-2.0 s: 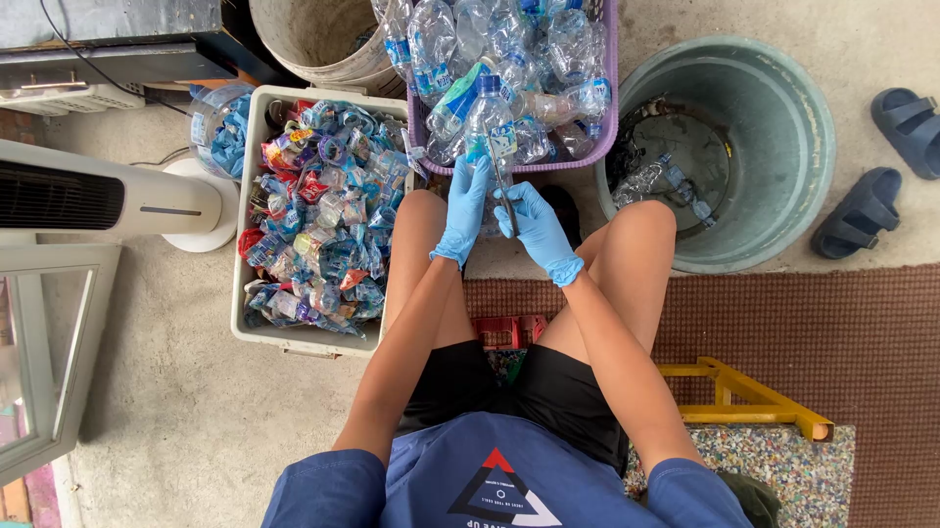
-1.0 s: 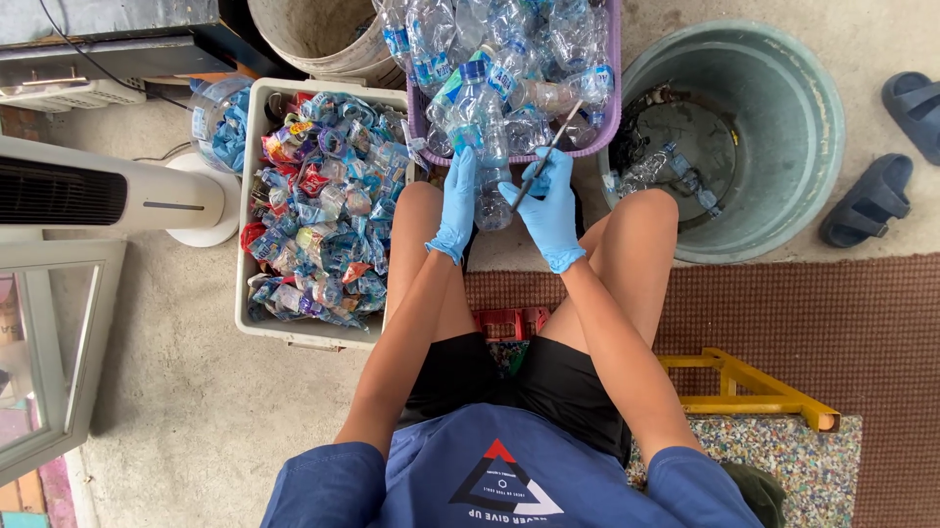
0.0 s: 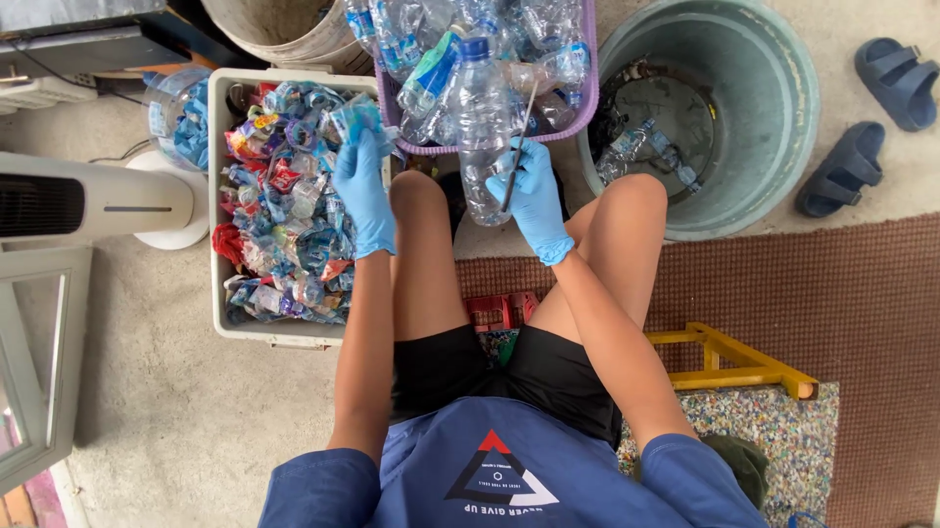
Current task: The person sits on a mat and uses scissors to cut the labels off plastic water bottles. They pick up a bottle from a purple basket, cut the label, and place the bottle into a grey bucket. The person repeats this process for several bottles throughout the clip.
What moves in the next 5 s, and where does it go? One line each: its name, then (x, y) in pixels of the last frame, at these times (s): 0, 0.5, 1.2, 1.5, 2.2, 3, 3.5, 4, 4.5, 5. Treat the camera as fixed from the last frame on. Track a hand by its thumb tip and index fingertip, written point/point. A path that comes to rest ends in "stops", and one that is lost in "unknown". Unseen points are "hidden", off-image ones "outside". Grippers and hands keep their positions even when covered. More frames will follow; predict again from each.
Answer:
clear plastic bottle: (482, 135) (484, 131) (481, 135) (478, 138) (473, 137) (470, 149) (468, 150) stops
black-handled scissors: (519, 151) (516, 150) (515, 145) (512, 145) (506, 153) (501, 155) (498, 159) stops
blue plastic bottle label: (357, 122) (291, 196) hidden hidden hidden hidden hidden hidden hidden hidden
blue bottle cap: (474, 48) (476, 43) (470, 48) (466, 50) (454, 56) hidden hidden hidden hidden hidden
left hand: (366, 121)/(370, 120) (303, 201)/(300, 202) (299, 199)/(287, 197) (348, 157)/(343, 147) (462, 157)/(456, 133) (481, 157)/(451, 135) (480, 160)/(452, 136) (482, 160)/(448, 139) (488, 151)/(446, 131) (481, 156)/(448, 132)
right hand: (487, 178)/(513, 141) (486, 171)/(511, 136) (487, 171)/(510, 138) (488, 171)/(501, 137) (484, 175)/(499, 142) (479, 184)/(497, 149) (474, 184)/(492, 147) (473, 184)/(492, 147) (472, 181)/(490, 142) (470, 179)/(488, 139)

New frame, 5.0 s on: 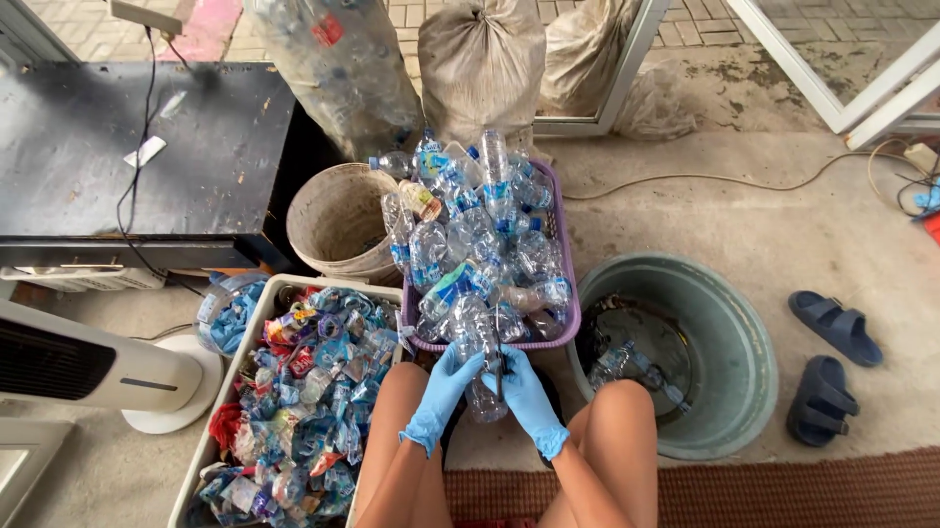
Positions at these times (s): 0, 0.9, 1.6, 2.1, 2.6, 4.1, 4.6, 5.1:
clear plastic bottle: (477, 356) (480, 359) (480, 359) (483, 357) (479, 356) (496, 374) (498, 374) (488, 364)
black-handled scissors: (498, 361) (502, 362) (516, 352) (532, 344) (525, 348) hidden hidden hidden
blue bottle cap: hidden hidden (473, 303) (479, 291) (474, 285) (507, 300) (497, 294) (479, 287)
left hand: (490, 354)/(462, 336) (489, 360)/(471, 338) (493, 357)/(468, 334) (505, 363)/(470, 336) (488, 359)/(478, 338) (497, 371)/(505, 353) (494, 368)/(506, 352) (488, 363)/(495, 346)
right hand: (478, 376)/(494, 344) (486, 377)/(499, 345) (500, 359)/(511, 338) (514, 357)/(521, 348) (514, 357)/(513, 345) (496, 384)/(492, 369) (497, 379)/(485, 377) (506, 370)/(491, 369)

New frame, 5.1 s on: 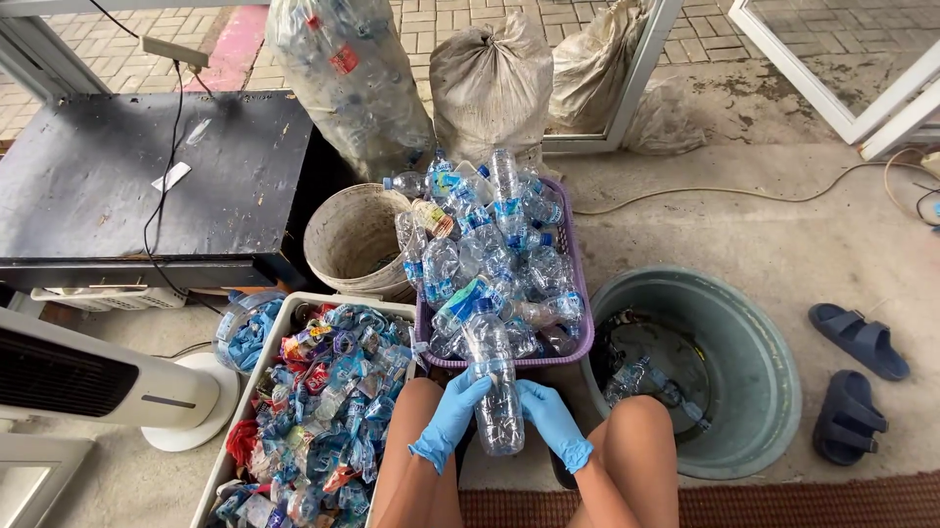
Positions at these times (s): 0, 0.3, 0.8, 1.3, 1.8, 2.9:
clear plastic bottle: (493, 381) (497, 380) (488, 365) (477, 365) (473, 370) (493, 433)
blue bottle cap: (483, 305) (497, 311) (505, 297) (483, 299) (474, 306) (534, 405)
left hand: (493, 380)/(500, 363) (505, 384)/(499, 365) (395, 386)/(401, 363) (330, 446)/(318, 418) (345, 452)/(337, 438) (503, 463)/(508, 408)
right hand: (511, 387)/(497, 386) (493, 398)/(500, 363) (480, 386)/(479, 354) (474, 389)/(478, 354) (465, 401)/(473, 358) (526, 402)/(560, 417)

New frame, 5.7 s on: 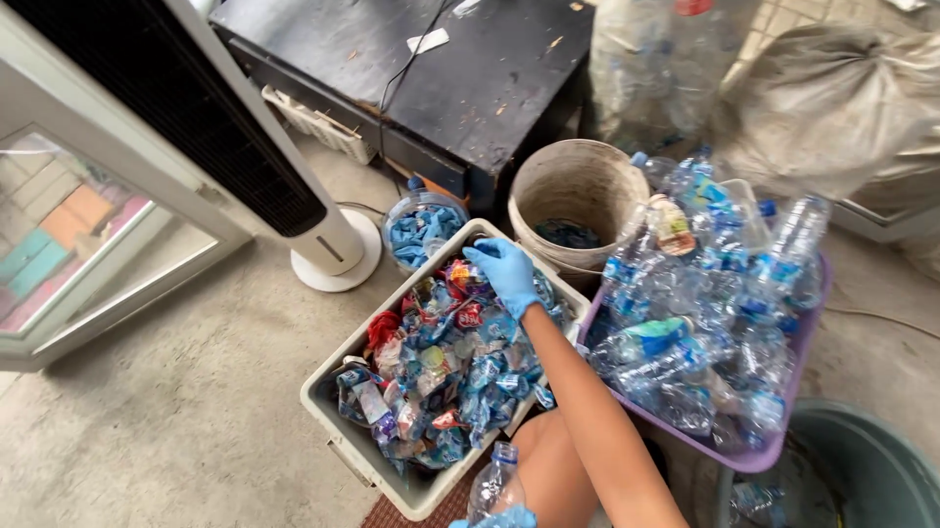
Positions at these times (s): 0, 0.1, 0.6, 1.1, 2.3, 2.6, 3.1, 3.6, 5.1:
clear plastic bottle: hidden hidden hidden (654, 510) outside outside stops
right hand: (465, 250)/(477, 240) (441, 239)/(451, 235) (462, 244)/(472, 243) (691, 420)/(650, 430) outside (857, 524)/(835, 513) (845, 466)/(818, 454) (808, 461)/(790, 457) (732, 431)/(709, 411)

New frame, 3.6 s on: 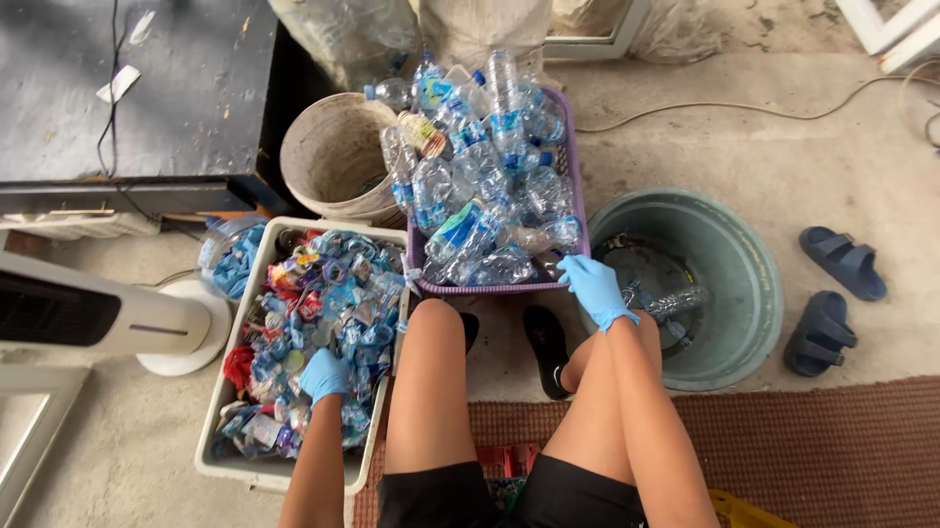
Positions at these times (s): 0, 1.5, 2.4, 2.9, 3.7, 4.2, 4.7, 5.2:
black-handled scissors: hidden (423, 265) (518, 256) (533, 241) (518, 299) (505, 311) (507, 309) (503, 303)
clear bottle with blue Aqua label: (477, 243) (477, 243) (490, 229) (477, 240) (482, 263) stops
left hand: (345, 358)/(333, 363) (425, 248)/(420, 244) (511, 221)/(503, 217) (483, 252)/(469, 238) (501, 270)/(483, 263) (486, 271)/(470, 267) stops
right hand: (564, 259)/(559, 264) (488, 273)/(470, 269) (507, 273)/(506, 264) (520, 257)/(520, 246) (512, 322)/(508, 303) (500, 330)/(495, 316) stops

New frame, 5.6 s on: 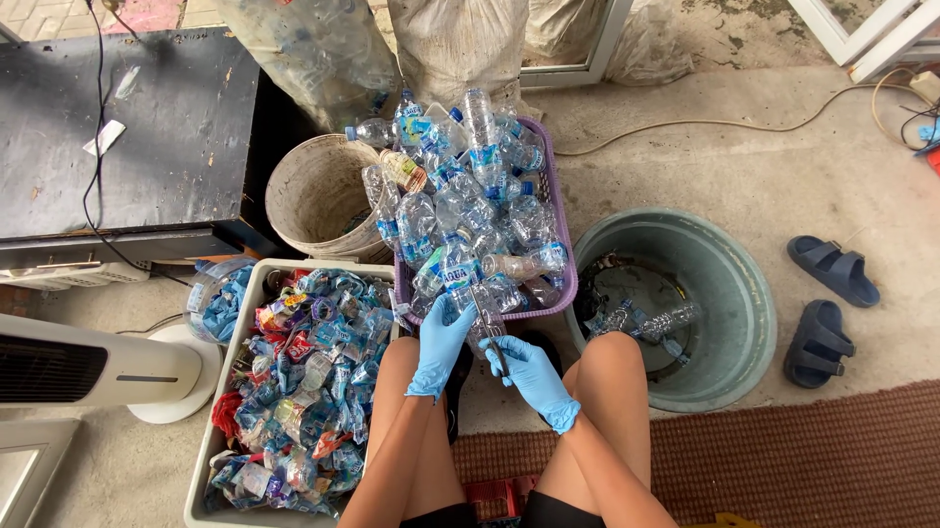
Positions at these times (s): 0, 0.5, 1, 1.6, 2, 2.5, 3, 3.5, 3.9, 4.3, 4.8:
left hand: (475, 306)/(456, 298) (480, 309)/(456, 297) (480, 308)/(462, 299) (483, 308)/(454, 295) (487, 307)/(458, 293) (489, 307)/(460, 290) (487, 312)/(461, 296) (489, 313)/(467, 298) stops

